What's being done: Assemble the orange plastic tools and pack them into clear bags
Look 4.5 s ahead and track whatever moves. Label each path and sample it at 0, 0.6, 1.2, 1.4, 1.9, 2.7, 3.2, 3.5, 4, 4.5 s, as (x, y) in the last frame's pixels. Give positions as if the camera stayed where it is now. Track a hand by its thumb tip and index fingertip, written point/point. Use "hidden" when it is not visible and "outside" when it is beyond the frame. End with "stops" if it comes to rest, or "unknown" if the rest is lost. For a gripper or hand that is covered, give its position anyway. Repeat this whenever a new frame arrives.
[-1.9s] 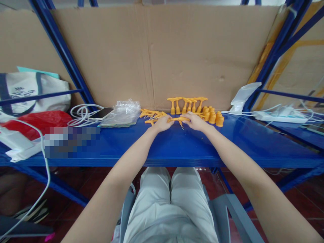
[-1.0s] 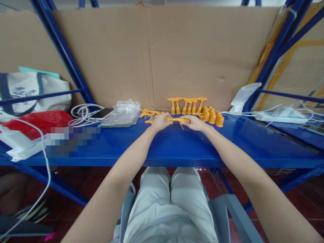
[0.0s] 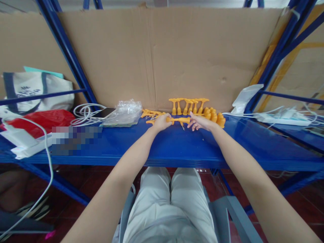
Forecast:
orange T-handle corkscrew: (171, 119) (171, 119) (172, 120) (172, 119) (175, 116) (195, 114) stops
orange flared plastic sleeve: (185, 120) (184, 119) (185, 120) (185, 120) (188, 114) (199, 119) stops
left hand: (170, 123)/(171, 120) (171, 122)/(172, 120) (171, 122)/(171, 120) (171, 122)/(172, 120) (174, 120)/(173, 111) (172, 127)/(173, 121) (173, 127)/(172, 123) (172, 126)/(171, 124) (170, 125)/(170, 125) (170, 121)/(170, 122)
right hand: (187, 113)/(185, 122) (184, 115)/(185, 122) (183, 115)/(187, 124) (184, 112)/(187, 124) (188, 111)/(190, 111) (198, 121)/(195, 118) (198, 120)/(197, 116) (202, 121)/(197, 117) (203, 121)/(197, 115) (200, 119)/(198, 120)

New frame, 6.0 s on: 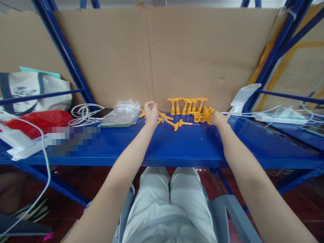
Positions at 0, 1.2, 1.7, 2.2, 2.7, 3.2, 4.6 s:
orange T-handle corkscrew: (153, 112) (170, 124) (170, 122) (169, 119) stops
orange flared plastic sleeve: (211, 119) (193, 122) (193, 121) (187, 119) (184, 119) (184, 119) (182, 117)
left hand: (155, 103)/(154, 102) (174, 128)/(172, 125) (171, 126)/(171, 122) (171, 122)/(170, 119) stops
right hand: (211, 118)/(211, 114) (188, 121)/(191, 118) (193, 125)/(191, 122) (184, 122)/(180, 118) (184, 122)/(181, 114) (184, 110)/(187, 123) (182, 118)/(183, 117)

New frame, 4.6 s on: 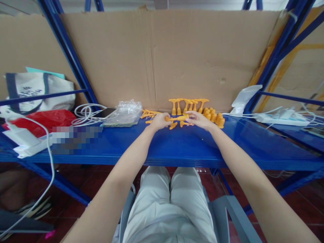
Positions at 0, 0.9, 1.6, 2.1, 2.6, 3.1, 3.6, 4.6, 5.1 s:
orange T-handle corkscrew: (170, 119) (171, 118) (178, 104) (197, 111) (192, 114) (193, 114) (193, 114) hidden hidden
orange flared plastic sleeve: (183, 117) (184, 119) (191, 109) (200, 116) (195, 118) (193, 119) stops
left hand: (170, 122)/(170, 120) (169, 120)/(170, 116) (169, 118)/(174, 107) (165, 126)/(171, 124) (167, 125)/(171, 124) (175, 128)/(174, 125) (171, 127)/(173, 124) (172, 119)/(174, 121) (173, 129)/(171, 129)
right hand: (183, 118)/(184, 117) (183, 118)/(185, 122) (190, 109)/(192, 109) (195, 115)/(196, 111) (193, 119)/(193, 114) (196, 119)/(197, 115) (201, 118)/(198, 117) (212, 118)/(210, 115) (214, 117)/(211, 113)

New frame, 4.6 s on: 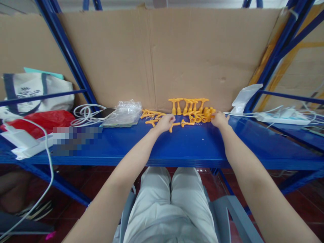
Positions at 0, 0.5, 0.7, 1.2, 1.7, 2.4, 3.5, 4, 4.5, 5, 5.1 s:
orange T-handle corkscrew: (173, 126) (173, 127) (172, 128) (173, 125) (173, 125) (172, 123) (173, 120) stops
orange flared plastic sleeve: (215, 119) (215, 119) (215, 119) (213, 119) (209, 122) (191, 120) (186, 118) stops
left hand: (172, 118)/(174, 121) (173, 129)/(171, 128) (172, 128)/(170, 130) (172, 126)/(173, 126) (173, 126)/(173, 126) (170, 125)/(170, 125) (173, 120)/(173, 120) stops
right hand: (212, 118)/(210, 115) (214, 116)/(211, 113) (214, 116)/(212, 114) (214, 117)/(212, 113) (206, 120)/(210, 117) (186, 123)/(184, 119) (185, 118)/(184, 117) (185, 113)/(184, 119) (185, 112)/(186, 119) (187, 109)/(187, 123) (186, 110)/(186, 122)

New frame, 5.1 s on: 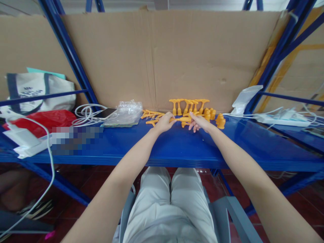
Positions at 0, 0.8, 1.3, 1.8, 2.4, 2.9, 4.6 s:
orange T-handle corkscrew: (173, 119) (173, 120) (173, 120) (180, 115) (188, 113) (187, 115) (184, 116)
orange flared plastic sleeve: (186, 119) (185, 119) (185, 120) (192, 113) (193, 116) (190, 119) (187, 121)
orange T-handle corkscrew: (185, 124) (185, 124) (185, 124) (185, 124) (184, 126) (181, 127) (174, 123)
left hand: (174, 121)/(174, 120) (175, 121)/(173, 120) (176, 122)/(174, 120) (180, 123)/(179, 112) (183, 128)/(181, 131) (178, 126)/(176, 131) (173, 125)/(173, 124)
right hand: (187, 111)/(186, 123) (184, 120)/(183, 119) (185, 117)/(185, 123) (191, 109)/(195, 112) (191, 118)/(189, 112) (188, 120)/(186, 115) (201, 123)/(205, 119)

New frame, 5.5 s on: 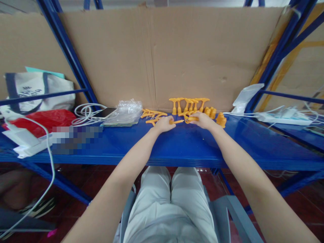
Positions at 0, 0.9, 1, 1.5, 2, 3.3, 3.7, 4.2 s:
orange T-handle corkscrew: (174, 122) (172, 119) (172, 119) (172, 119) (172, 119) (173, 116) (189, 109) (187, 113)
orange flared plastic sleeve: (193, 119) (186, 118) (186, 118) (186, 117) (185, 117) (187, 114) (197, 112) (192, 117)
left hand: (173, 125)/(173, 122) (172, 122)/(171, 117) (172, 122)/(171, 117) (172, 122)/(172, 116) (171, 122)/(171, 117) (172, 119)/(172, 111) (167, 123)/(167, 117) (162, 123)/(164, 121)
right hand: (190, 122)/(187, 118) (186, 112)/(190, 118) (186, 112)/(189, 118) (187, 111)/(190, 120) (184, 119)/(187, 118) (188, 111)/(190, 114) (194, 115)/(194, 109) (190, 120)/(187, 112)

